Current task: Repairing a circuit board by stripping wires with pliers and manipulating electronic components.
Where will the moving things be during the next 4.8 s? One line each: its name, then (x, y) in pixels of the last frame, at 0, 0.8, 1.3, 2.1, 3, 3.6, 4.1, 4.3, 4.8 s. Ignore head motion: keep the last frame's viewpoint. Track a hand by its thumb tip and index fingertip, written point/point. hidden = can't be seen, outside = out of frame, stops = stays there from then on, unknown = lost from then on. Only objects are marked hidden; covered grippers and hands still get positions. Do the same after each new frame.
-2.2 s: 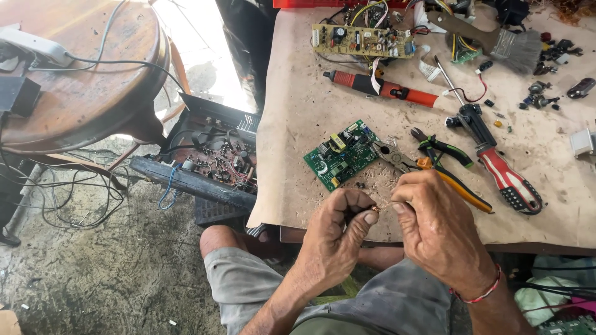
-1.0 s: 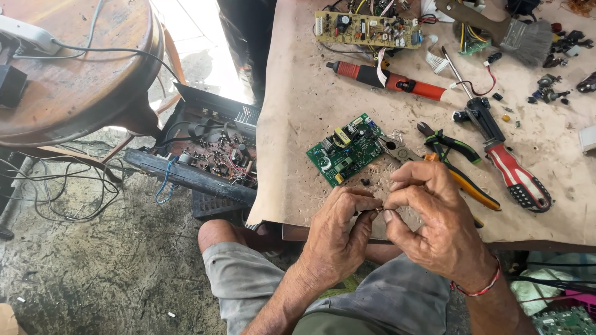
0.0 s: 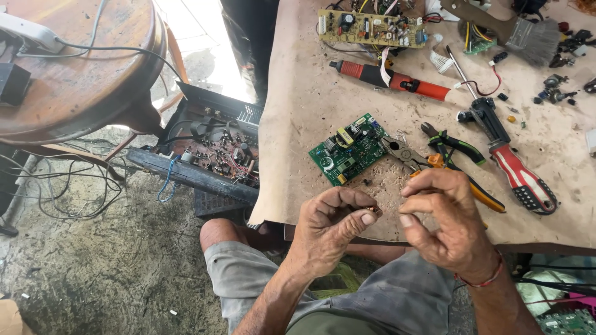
small copper wire coil: (374, 210) (372, 204) (373, 204) (379, 206) (375, 200) (372, 200) (371, 197) (367, 200) (375, 209)
left hand: (374, 215)/(372, 205) (369, 209)/(368, 200) (376, 215)/(367, 200) (379, 211)/(379, 200) (374, 209)/(374, 193) (372, 209)/(368, 196) (365, 205)/(366, 194) (361, 204)/(363, 193) (369, 212)/(375, 203)
right hand: (405, 215)/(403, 208) (410, 198)/(410, 191) (395, 213)/(387, 194) (399, 201)/(396, 195) (393, 205)/(384, 196) (394, 202)/(378, 194) (398, 203)/(389, 197) (403, 199)/(393, 201) (405, 197)/(403, 188)

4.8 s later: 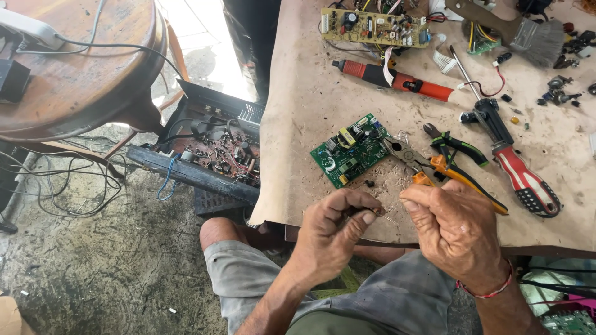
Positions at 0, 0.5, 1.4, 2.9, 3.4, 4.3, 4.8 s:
small copper wire coil: (378, 211) (367, 197) (377, 169) (399, 178) (394, 181) (410, 188) (410, 188)
left hand: (372, 214)/(378, 205) (367, 200)/(364, 194) (377, 172)/(376, 166) (393, 183)/(393, 174) (393, 184)/(392, 172) (394, 188)/(400, 182) (408, 197)/(399, 184)
right hand: (408, 199)/(406, 190) (411, 211)/(405, 205) (445, 201)/(437, 193) (561, 182)/(554, 176) (406, 199)/(407, 169) (433, 182)/(434, 176) (430, 190)/(423, 178)

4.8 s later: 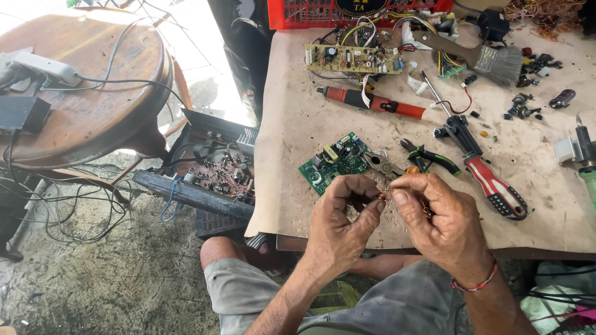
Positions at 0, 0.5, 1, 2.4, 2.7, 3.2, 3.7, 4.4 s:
small copper wire coil: (383, 195) (382, 199) (382, 196) (382, 199) (383, 195) (380, 197) (384, 197) (357, 183)
left hand: (380, 202)/(372, 192) (381, 207)/(374, 183) (375, 202)/(367, 188) (378, 207)/(374, 191) (374, 204)/(372, 191) (375, 205)/(373, 192) (378, 205)/(371, 189) (346, 185)/(348, 178)
right hand: (400, 196)/(395, 186) (392, 198)/(388, 193) (408, 189)/(406, 188) (403, 195)/(398, 196) (397, 202)/(387, 185) (401, 201)/(391, 200) (398, 200)/(394, 203) (424, 193)/(418, 196)

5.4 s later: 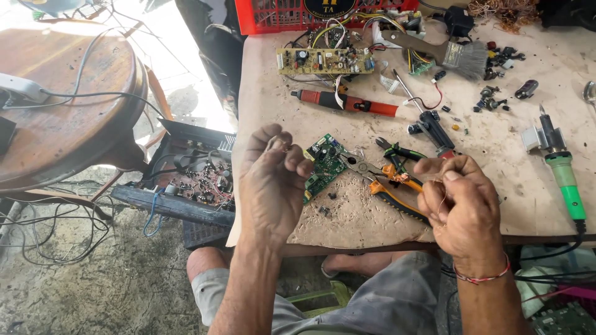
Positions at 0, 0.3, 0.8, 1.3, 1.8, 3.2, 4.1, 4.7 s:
small copper wire coil: hidden hidden (428, 174) (410, 180) (396, 171) (466, 171) (423, 173) (401, 184)
left hand: (286, 147)/(277, 130) (351, 172)/(363, 148) (380, 173)/(379, 168) (413, 190)/(415, 170) (389, 173)/(389, 164) (344, 129)/(345, 137) (422, 175)/(422, 156) (396, 190)/(398, 183)
right hand: (444, 177)/(445, 179) (455, 163)/(453, 165) (467, 154)/(470, 158) (443, 159)/(444, 163) (393, 181)/(397, 160) (462, 177)/(460, 168) (428, 181)/(431, 169) (408, 192)/(410, 180)

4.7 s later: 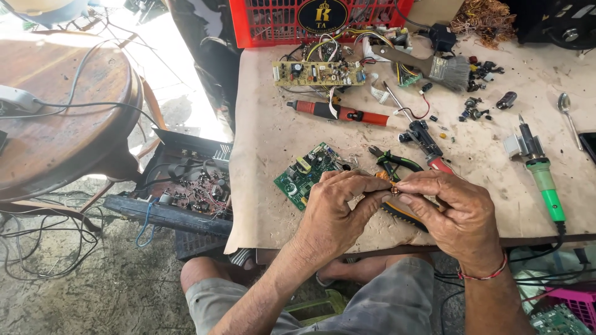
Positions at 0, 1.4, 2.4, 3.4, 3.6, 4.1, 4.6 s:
small copper wire coil: (394, 190) (389, 198) (385, 203) (383, 193) (377, 199) (376, 197) (374, 194)
left hand: (390, 194)/(392, 188) (383, 205)/(383, 194) (377, 204)/(384, 196) (377, 204)/(379, 195) (371, 201)/(371, 191) (373, 201)/(374, 191) (368, 195)/(371, 187)
right hand: (401, 197)/(403, 186) (399, 200)/(398, 191) (402, 209)/(399, 207) (388, 192)/(391, 189) (390, 203)/(386, 202) (405, 188)/(403, 188) (400, 200)/(401, 180)

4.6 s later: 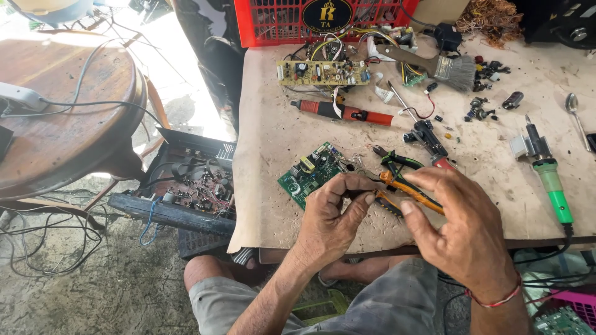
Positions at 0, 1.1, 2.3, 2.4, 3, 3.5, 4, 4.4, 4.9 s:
small copper wire coil: (378, 194) (372, 201) (335, 189) (333, 188) (357, 196) (343, 193) (329, 186) (343, 194) (355, 194)
left hand: (372, 195)/(376, 187) (364, 209)/(359, 169) (332, 195)/(321, 167) (328, 194)/(318, 166) (348, 202)/(342, 173) (337, 199)/(328, 169) (325, 193)/(315, 165) (341, 198)/(335, 168) (345, 204)/(339, 172)
right hand: (405, 200)/(406, 180) (381, 207)/(379, 178) (507, 144)/(512, 139) (546, 133)/(548, 133) (361, 209)/(353, 184) (393, 183)/(393, 182) (517, 144)/(522, 152) (394, 188)/(387, 183) (363, 208)/(363, 197)

